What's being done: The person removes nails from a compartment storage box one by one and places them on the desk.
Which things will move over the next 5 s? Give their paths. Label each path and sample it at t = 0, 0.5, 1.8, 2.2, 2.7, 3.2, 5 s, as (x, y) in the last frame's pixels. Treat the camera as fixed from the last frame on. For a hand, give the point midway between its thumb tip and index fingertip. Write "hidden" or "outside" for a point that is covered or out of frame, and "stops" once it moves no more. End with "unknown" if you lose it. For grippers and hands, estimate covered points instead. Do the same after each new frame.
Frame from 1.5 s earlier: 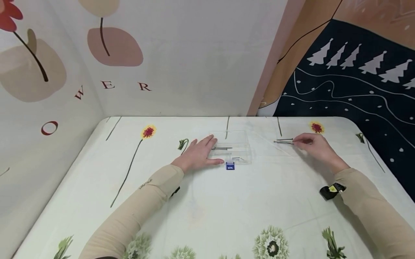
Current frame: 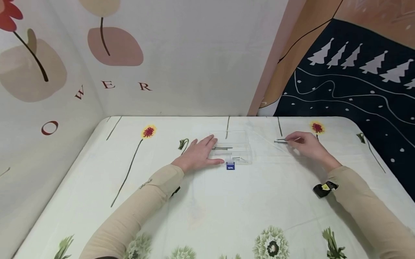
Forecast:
long metal nail: (224, 148) (224, 148) (224, 148) (224, 148) (221, 148) (222, 148) (266, 144)
right hand: (282, 141) (260, 141) (223, 151) (222, 153) (222, 152) (221, 152) (262, 139)

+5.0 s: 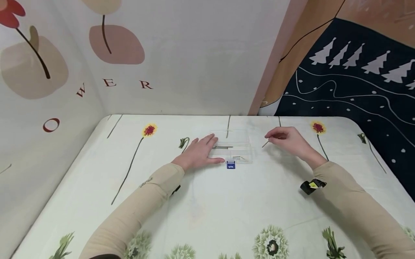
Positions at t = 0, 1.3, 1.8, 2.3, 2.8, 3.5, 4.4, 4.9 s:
long metal nail: (267, 143) (286, 139) (281, 140) stops
right hand: (262, 138) (289, 131) (281, 133) (273, 136) (256, 141) (236, 142) (222, 147) (220, 150)

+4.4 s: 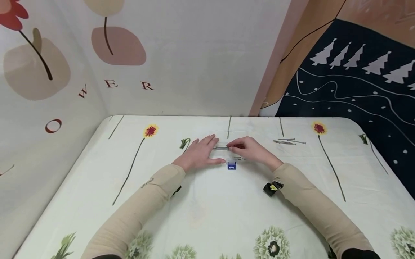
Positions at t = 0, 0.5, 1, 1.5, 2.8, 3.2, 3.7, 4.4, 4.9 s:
long metal nail: (223, 147) (223, 148) (231, 151) (229, 152) (227, 148) (238, 150) (250, 151) (258, 150) (270, 148)
right hand: (223, 148) (221, 151) (221, 155) (223, 156) (230, 152) (241, 152) (249, 154) (258, 152) (270, 150)

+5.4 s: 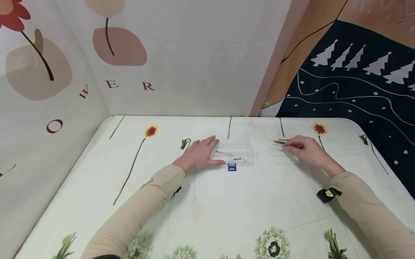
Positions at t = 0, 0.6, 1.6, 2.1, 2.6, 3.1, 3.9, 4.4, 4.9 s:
right hand: (281, 147) (285, 146) (276, 143) (265, 144) (254, 143) (241, 142) (222, 145) (213, 149) (214, 149)

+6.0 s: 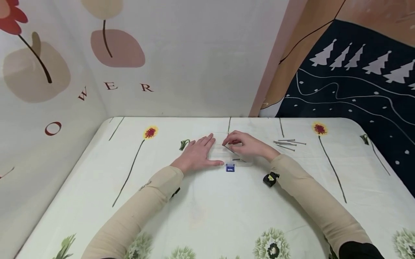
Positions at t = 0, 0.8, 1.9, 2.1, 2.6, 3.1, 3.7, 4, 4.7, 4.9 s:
long metal nail: (230, 150) (239, 149) (245, 152) (251, 152) (266, 147) (285, 144) (295, 143) (297, 144) (296, 148) (297, 148)
right hand: (221, 146) (233, 142) (246, 149) (251, 149) (269, 144) (286, 140) (297, 140) (299, 141) (286, 144) (279, 146)

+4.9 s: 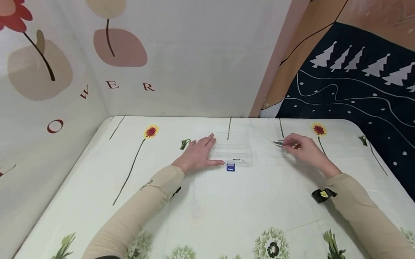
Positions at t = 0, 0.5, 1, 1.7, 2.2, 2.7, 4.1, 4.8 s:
short thin nail: (244, 160) (244, 160) (244, 160) (244, 160) (244, 162) (244, 163) (269, 158) (281, 153)
right hand: (279, 146) (260, 151) (246, 156) (239, 169) (238, 167) (239, 165) (266, 159) (277, 154)

